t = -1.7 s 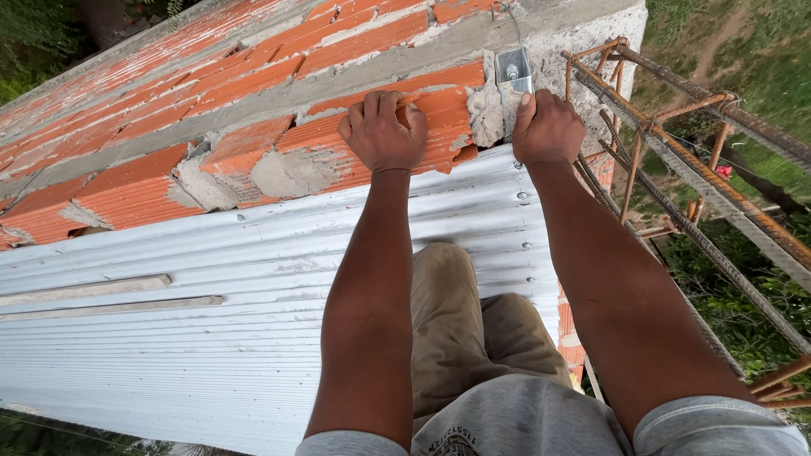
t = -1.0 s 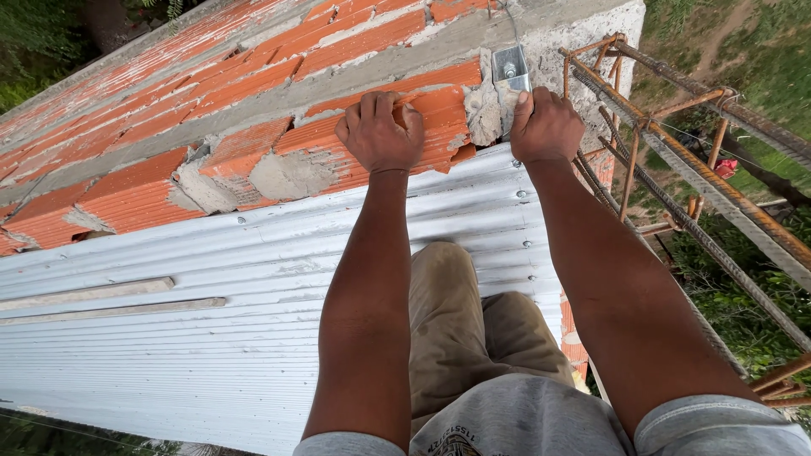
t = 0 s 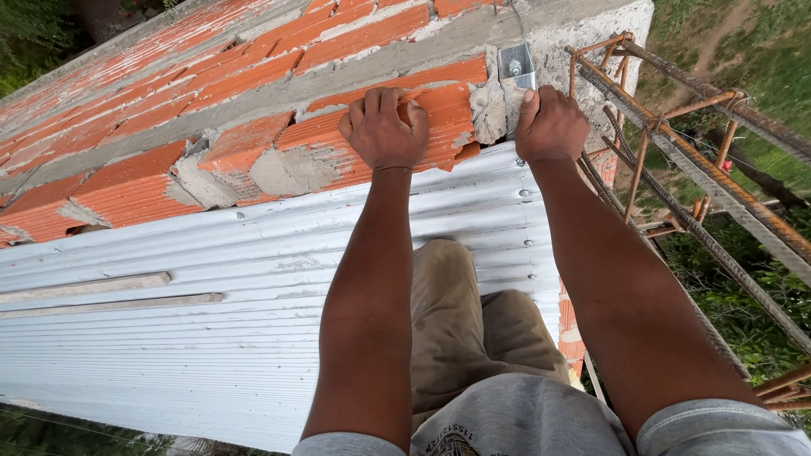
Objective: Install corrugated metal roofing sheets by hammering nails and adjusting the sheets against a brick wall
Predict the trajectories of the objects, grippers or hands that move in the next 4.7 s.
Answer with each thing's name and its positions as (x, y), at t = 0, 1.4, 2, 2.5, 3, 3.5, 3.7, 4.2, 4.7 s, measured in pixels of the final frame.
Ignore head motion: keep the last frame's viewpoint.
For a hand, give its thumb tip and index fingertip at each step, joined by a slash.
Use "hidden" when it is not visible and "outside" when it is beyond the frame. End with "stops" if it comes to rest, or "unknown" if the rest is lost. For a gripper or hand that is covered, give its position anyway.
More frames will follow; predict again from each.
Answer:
right hand: (531, 94)/(539, 105) (495, 151)/(512, 126) (495, 218)/(483, 198) (489, 218)/(479, 197) stops

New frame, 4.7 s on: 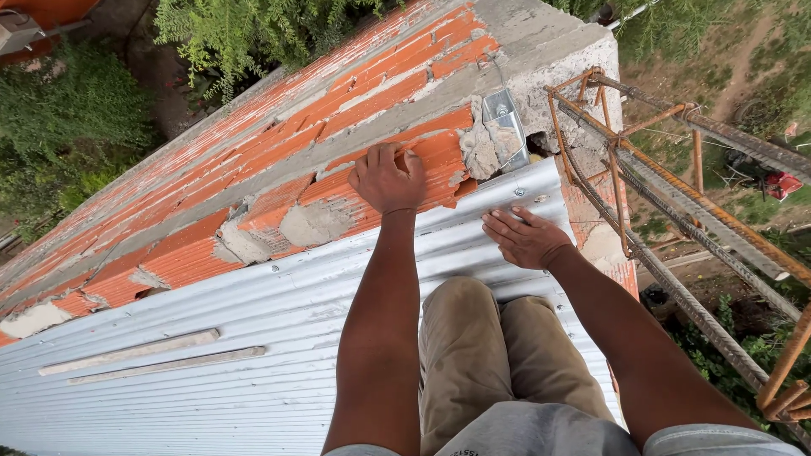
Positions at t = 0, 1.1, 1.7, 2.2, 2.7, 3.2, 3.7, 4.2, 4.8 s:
left hand: (408, 155)/(400, 150) (409, 156)/(397, 150) (408, 160)/(404, 162) (425, 219)/(411, 187) (486, 358)/(477, 362) (502, 346)/(484, 305) (501, 341)/(488, 304) (495, 331)/(481, 298) (499, 333)/(485, 300)
right hand: (498, 245)/(483, 226) (497, 245)/(481, 226) (493, 255)/(484, 237) outside/(577, 450) unknown

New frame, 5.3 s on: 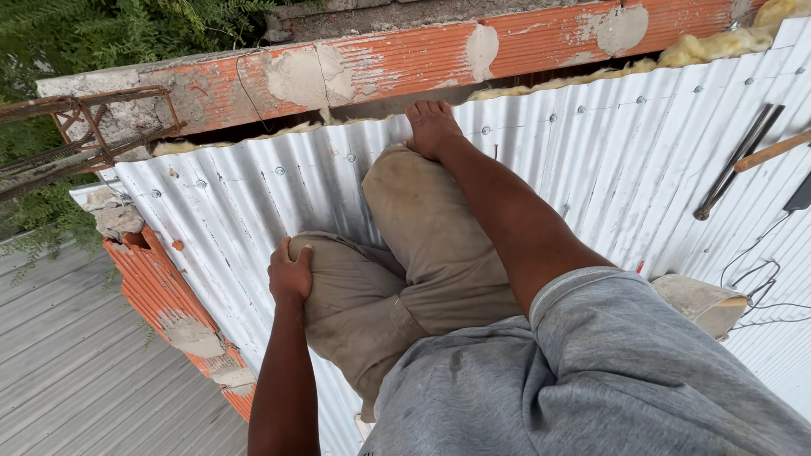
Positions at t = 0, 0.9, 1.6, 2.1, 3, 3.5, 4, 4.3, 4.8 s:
left hand: (309, 248)/(290, 239) (307, 247)/(289, 239) (302, 239)/(286, 235) (200, 229)/(229, 262) (202, 225)/(227, 261) stops
right hand: (401, 140)/(410, 116) (405, 139)/(413, 116) (403, 93)/(423, 99) (412, 101)/(422, 99) (419, 96)/(424, 100) (409, 99)/(419, 101) (411, 97)/(420, 98) (411, 97)/(420, 98) (401, 96)/(416, 98)

